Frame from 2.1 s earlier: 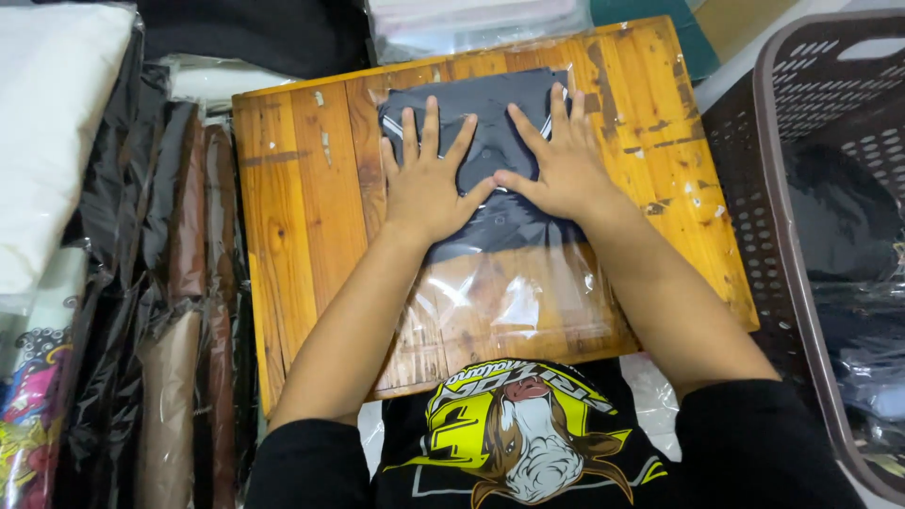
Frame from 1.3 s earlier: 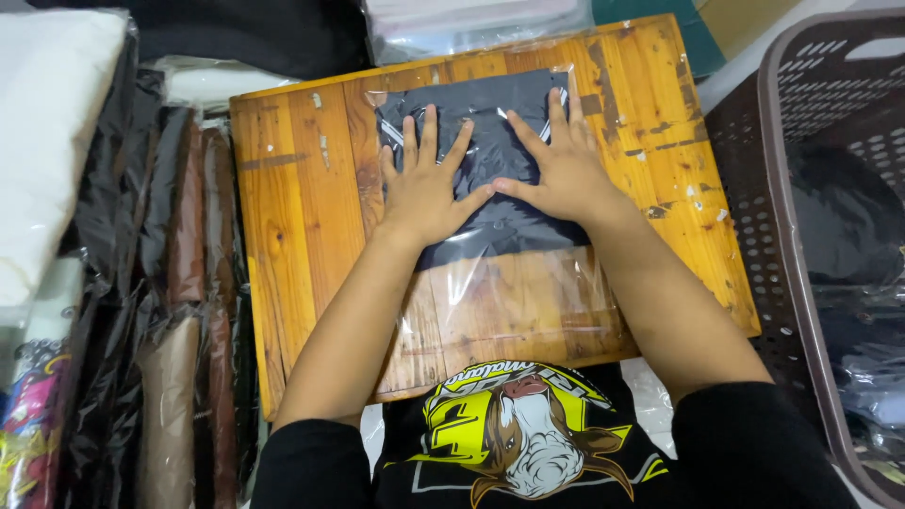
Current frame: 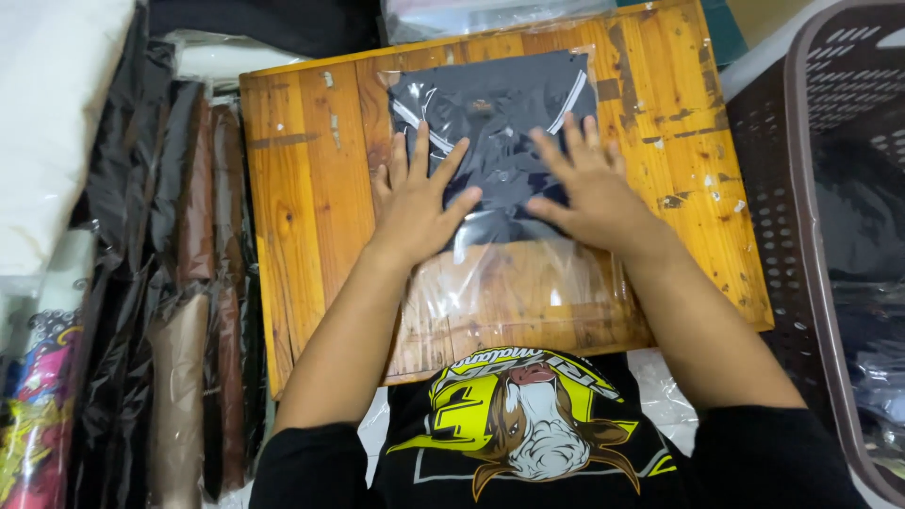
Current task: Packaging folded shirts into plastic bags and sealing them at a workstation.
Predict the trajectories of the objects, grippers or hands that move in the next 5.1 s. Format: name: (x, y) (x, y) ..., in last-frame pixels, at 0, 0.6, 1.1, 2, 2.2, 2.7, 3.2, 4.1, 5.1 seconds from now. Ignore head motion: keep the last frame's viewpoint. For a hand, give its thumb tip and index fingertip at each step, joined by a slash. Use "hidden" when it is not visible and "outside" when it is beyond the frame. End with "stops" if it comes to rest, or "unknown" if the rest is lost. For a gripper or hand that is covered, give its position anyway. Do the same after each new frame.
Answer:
navy polo shirt in clear plastic bag: (496, 158) (496, 158) (501, 158) (512, 156) (519, 174) (514, 241) (498, 228) (504, 235) (505, 249)
left hand: (478, 192)/(466, 143) (393, 259)/(399, 215) (406, 227)/(410, 221) (393, 143)/(405, 140) (368, 149)/(385, 151) (361, 164)/(376, 169) (386, 173)/(371, 166) (437, 164)/(436, 147) (427, 162)/(429, 158)
right hand: (525, 207)/(532, 134) (615, 241)/(609, 202) (622, 212)/(614, 211) (608, 207)/(607, 195) (639, 195)/(633, 194) (642, 150)/(636, 172) (584, 136)/(597, 138) (521, 166)/(523, 130) (537, 150)/(541, 141)

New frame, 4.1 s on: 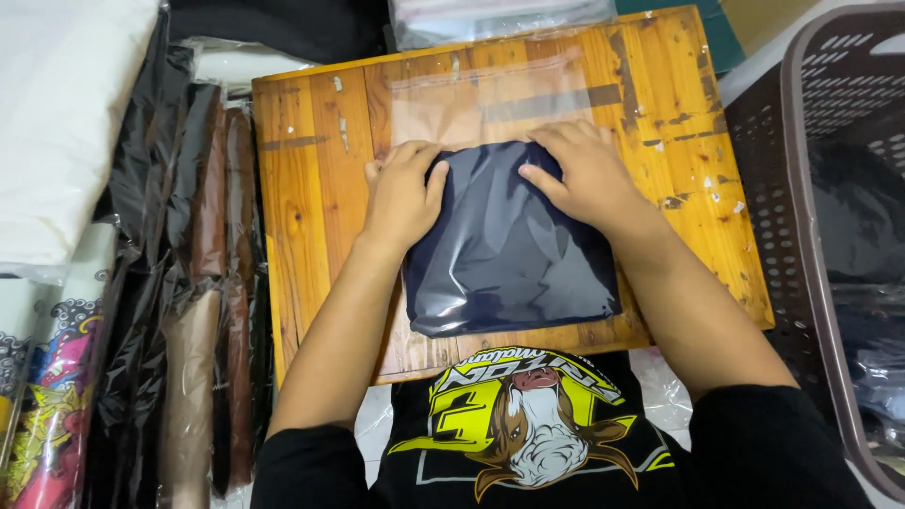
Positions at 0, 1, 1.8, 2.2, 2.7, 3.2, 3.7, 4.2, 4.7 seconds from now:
left hand: (443, 165)/(443, 150) (434, 164)/(436, 160) (393, 146)/(387, 145) (386, 140)/(387, 132) (385, 116)/(387, 116) (403, 119)/(407, 110) (400, 120)/(403, 111) (410, 125)/(411, 112) (417, 129)/(416, 113)
right hand: (525, 167)/(528, 133) (541, 152)/(545, 144) (590, 131)/(595, 132) (584, 129)/(594, 132) (582, 102)/(588, 79) (411, 110)/(406, 94) (407, 117)/(407, 108) (411, 115)/(410, 110) (411, 111)/(415, 110)

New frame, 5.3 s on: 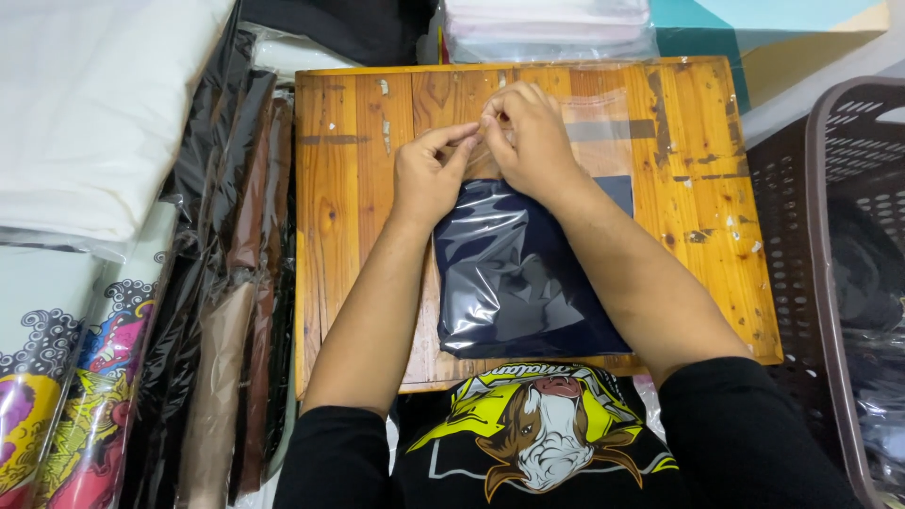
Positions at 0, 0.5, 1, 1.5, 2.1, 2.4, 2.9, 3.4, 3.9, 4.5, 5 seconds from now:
thin clear adhesive backing strip: (544, 107) (519, 98) (533, 105) (526, 113) (598, 123) (624, 119) (632, 123) (634, 121) (615, 123) (591, 124) (610, 126)
left hand: (473, 140)/(477, 124) (458, 128)/(456, 109) (454, 125)/(444, 97) (454, 124)/(443, 98) (449, 125)/(440, 93) (445, 122)/(433, 97) stops
right hand: (486, 116)/(487, 125) (541, 84)/(536, 91) (525, 119)/(547, 71) (548, 108)/(551, 110) (662, 123)/(665, 122) (718, 127)/(714, 126) (744, 138)/(740, 140) (748, 138)/(743, 141) (719, 138)/(772, 103) (636, 114)/(650, 73) (651, 137)/(663, 130)

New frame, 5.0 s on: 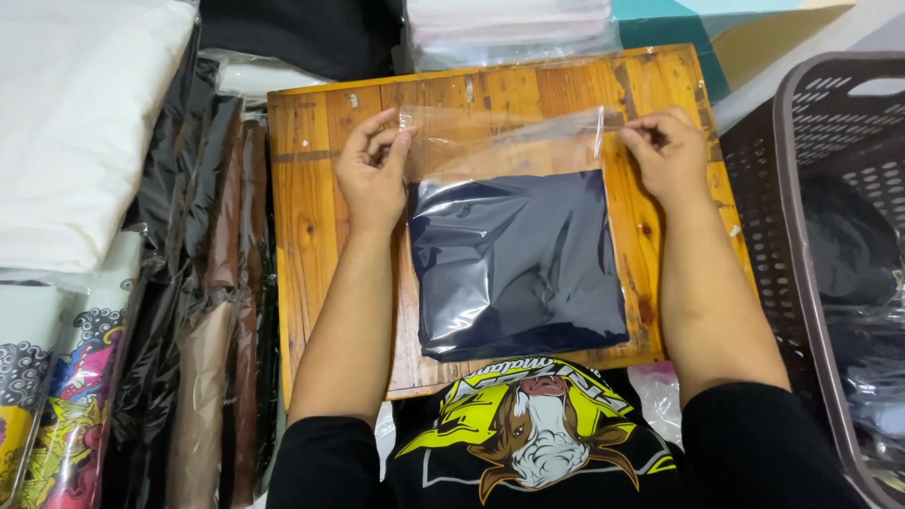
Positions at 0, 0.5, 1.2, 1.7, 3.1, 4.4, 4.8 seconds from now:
thin clear adhesive backing strip: (580, 122) (628, 113) (746, 83) hidden hidden hidden hidden
left hand: (405, 133)/(392, 108) (398, 130)/(385, 110) (407, 138)/(388, 117) (404, 163)/(410, 168) (416, 163)/(408, 157) (416, 166)/(413, 158) (417, 167)/(421, 156)
right hand: (621, 129)/(631, 122) (726, 113)/(721, 126) (706, 124)/(740, 97) (695, 126)/(708, 117) (598, 166)/(606, 148) (602, 155)/(605, 143) (607, 150)/(606, 143)

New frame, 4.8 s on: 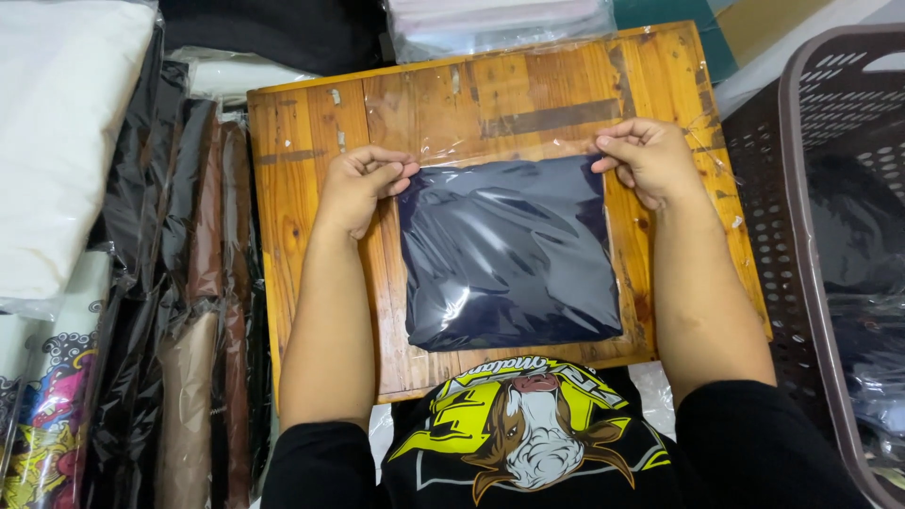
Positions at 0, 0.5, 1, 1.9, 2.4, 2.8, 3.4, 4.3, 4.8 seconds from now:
left hand: (402, 166)/(405, 155) (399, 166)/(403, 154) (404, 180)/(406, 168) (409, 190)/(410, 171) (382, 194)/(398, 186) (404, 207)/(403, 185) (402, 220)/(404, 187) (401, 225)/(399, 194) (396, 235)/(396, 195)
right hand: (601, 143)/(600, 135) (604, 144)/(601, 135) (608, 149)/(607, 141) (607, 172)/(601, 156) (636, 162)/(604, 155) (610, 181)/(608, 157) (613, 192)/(616, 169) (616, 205)/(615, 176) (618, 221)/(616, 177)

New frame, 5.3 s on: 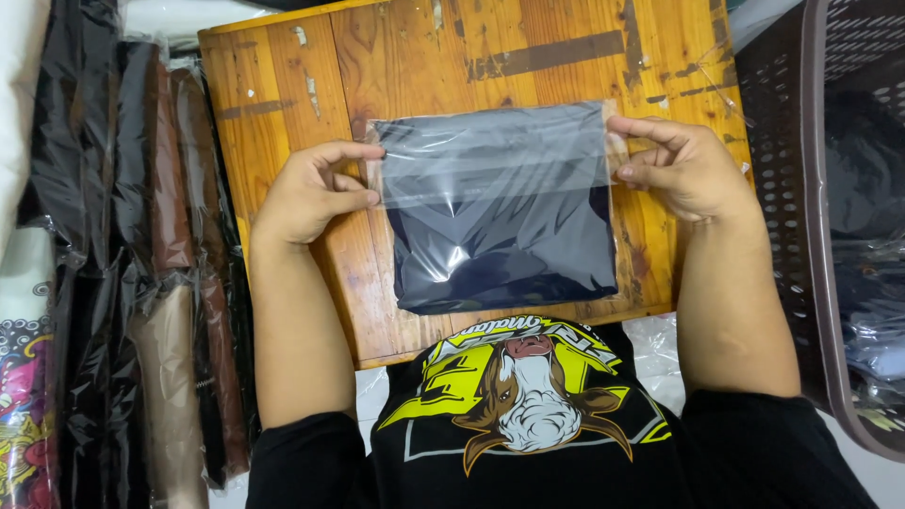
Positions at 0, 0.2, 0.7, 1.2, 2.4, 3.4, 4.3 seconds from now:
left hand: (378, 201)/(380, 156) (378, 200)/(384, 155) (379, 206)/(379, 153) (383, 211)/(368, 167) (481, 187)/(460, 115) (482, 191)/(437, 104) (371, 121)/(364, 104)
right hand: (622, 176)/(613, 123) (616, 179)/(609, 126) (610, 183)/(616, 125) (605, 186)/(606, 126) (504, 203)/(514, 118) (506, 190)/(540, 97) (609, 104)/(609, 114)

